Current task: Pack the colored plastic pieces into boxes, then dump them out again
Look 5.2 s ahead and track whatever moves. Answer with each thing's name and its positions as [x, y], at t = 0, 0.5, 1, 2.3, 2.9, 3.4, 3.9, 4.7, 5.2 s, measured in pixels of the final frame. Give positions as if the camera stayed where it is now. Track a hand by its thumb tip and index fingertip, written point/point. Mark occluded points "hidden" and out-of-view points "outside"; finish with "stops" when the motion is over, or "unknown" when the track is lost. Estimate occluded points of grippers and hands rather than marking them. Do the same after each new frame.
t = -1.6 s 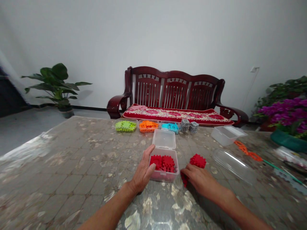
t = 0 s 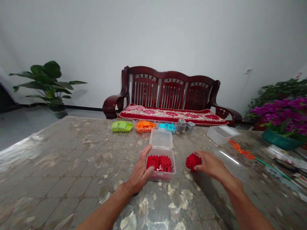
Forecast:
red plastic gear piece: [194, 160] [179, 154] [166, 162] hidden hidden hidden hidden hidden hidden
red plastic gear piece: hidden hidden hidden hidden [193, 161] [192, 158] [156, 162] stops
red plastic gear piece: hidden hidden hidden hidden hidden hidden [192, 160] [192, 161] [180, 152]
left hand: [153, 166]/[151, 147] [160, 173]/[152, 147] stops
right hand: [198, 166]/[194, 153] [184, 161]/[176, 148] [170, 157]/[164, 151] [173, 172]/[164, 162] [195, 162]/[190, 152] [195, 161]/[191, 149] [161, 169]/[153, 160] [196, 167]/[191, 153] [183, 159]/[177, 145]

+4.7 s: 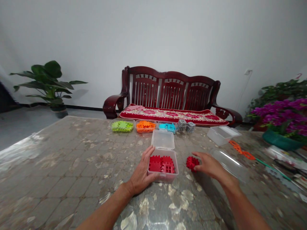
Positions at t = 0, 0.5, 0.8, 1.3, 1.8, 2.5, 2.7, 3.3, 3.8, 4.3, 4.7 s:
red plastic gear piece: [192, 161] [180, 152] [167, 161] hidden hidden hidden hidden hidden hidden hidden hidden
red plastic gear piece: hidden hidden hidden [192, 162] [193, 158] [158, 159] hidden hidden hidden hidden hidden
red plastic gear piece: hidden hidden hidden hidden hidden [192, 162] [192, 162] [192, 162] [168, 156] hidden hidden
right hand: [196, 167]/[191, 153] [183, 159]/[177, 145] [173, 162]/[165, 155] [191, 157]/[187, 151] [195, 164]/[191, 152] [162, 160]/[157, 157] [175, 152]/[170, 148] [195, 167]/[191, 159] [174, 161]/[166, 150] [187, 156]/[182, 148] [193, 174]/[188, 159]

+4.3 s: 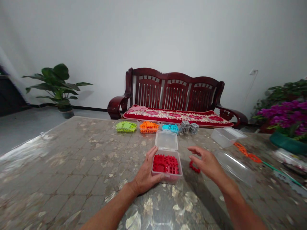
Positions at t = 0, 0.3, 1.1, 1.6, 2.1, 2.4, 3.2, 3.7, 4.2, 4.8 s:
clear hinged box for red pieces: [167, 167] [167, 167] [167, 166] [167, 167] [167, 167] [168, 168] [168, 166] [171, 165] [184, 158] [195, 142]
red plastic gear piece: [195, 167] [195, 166] [178, 160] hidden hidden hidden hidden hidden hidden hidden
left hand: [165, 174]/[158, 148] [165, 174]/[157, 148] [164, 172]/[156, 146] [163, 171]/[155, 145] [163, 170]/[154, 145] [163, 170]/[155, 145] [164, 169]/[155, 144] [170, 175]/[158, 144] [182, 166]/[175, 144] [186, 149]/[183, 142]
right hand: [191, 158]/[186, 149] [198, 176]/[192, 161] [186, 167]/[178, 148] [183, 157]/[180, 151] [180, 166]/[173, 167] [186, 161]/[179, 153] [183, 160]/[176, 151] [190, 153]/[181, 147] [203, 152]/[194, 150] [202, 152]/[197, 150]

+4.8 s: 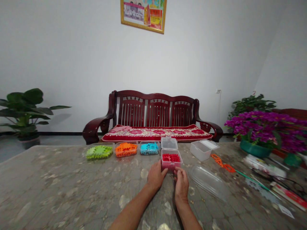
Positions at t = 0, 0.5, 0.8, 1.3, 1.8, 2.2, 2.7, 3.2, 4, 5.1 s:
clear tray of green pieces: [100, 152] [100, 152] [100, 152] [98, 151] [95, 164] [121, 183] [142, 198] [141, 197] [142, 198] [137, 196]
clear plastic lid: [209, 182] [209, 182] [209, 182] [209, 182] [209, 182] [209, 182] [205, 180] [204, 178] [147, 194] [139, 191]
left hand: [165, 169]/[163, 161] [168, 168]/[168, 158] [162, 180]/[163, 166] [105, 156]/[106, 152] [108, 164]/[107, 166] [130, 192]/[129, 194] [132, 186]/[135, 177] [129, 184]/[132, 174] [128, 181]/[132, 174] [133, 181]/[141, 172]
right hand: [179, 170]/[176, 168] [174, 170]/[172, 168] [172, 173]/[169, 171] [169, 175]/[166, 174] [171, 176]/[167, 174] [192, 177]/[191, 166] [212, 191]/[208, 177] [209, 189]/[209, 182] [169, 203]/[162, 194] [143, 201]/[148, 180]

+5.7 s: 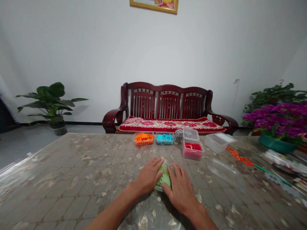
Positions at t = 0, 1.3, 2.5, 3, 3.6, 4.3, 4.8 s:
clear tray of green pieces: [163, 177] [199, 183] [244, 185] stops
clear tray of orange pieces: [144, 139] [144, 139] [144, 139] [144, 139] [144, 139] [145, 140] [147, 166]
clear plastic lid: [163, 174] [208, 183] hidden [244, 183] stops
clear plastic lid: [226, 174] [230, 163] [224, 175] [194, 178] [217, 171] [179, 179] [175, 169]
clear plastic lid: hidden hidden [226, 177] [197, 182] [173, 169] stops
left hand: [162, 172]/[164, 162] [189, 193]/[187, 171] [204, 158]/[203, 159] unknown
right hand: [164, 183]/[167, 168] [230, 178]/[220, 169] [223, 186]/[216, 184] [210, 194]/[202, 198] [224, 180]/[215, 180] [184, 188]/[177, 190] [188, 177]/[180, 175]

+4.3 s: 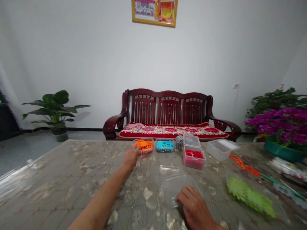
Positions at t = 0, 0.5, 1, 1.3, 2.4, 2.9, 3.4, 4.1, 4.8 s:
clear tray of orange pieces: [144, 147] [147, 175] [149, 178] [149, 179] [143, 178] [146, 175] [147, 177] stops
clear plastic lid: [180, 190] [175, 178] [176, 181] [176, 180] [147, 171] [147, 172] [148, 173] stops
left hand: [137, 152]/[140, 151] [136, 182]/[137, 183] [148, 175]/[151, 175] [148, 174]/[153, 172] [137, 169]/[140, 160] [138, 169]/[144, 159] [143, 169]/[145, 161] stops
right hand: [186, 200]/[178, 203] [189, 188]/[181, 186] [189, 190]/[181, 188] [188, 188]/[180, 185] [144, 179]/[142, 169] [146, 186]/[152, 165] [145, 184]/[152, 165] [143, 185]/[151, 165] [151, 181]/[152, 165]

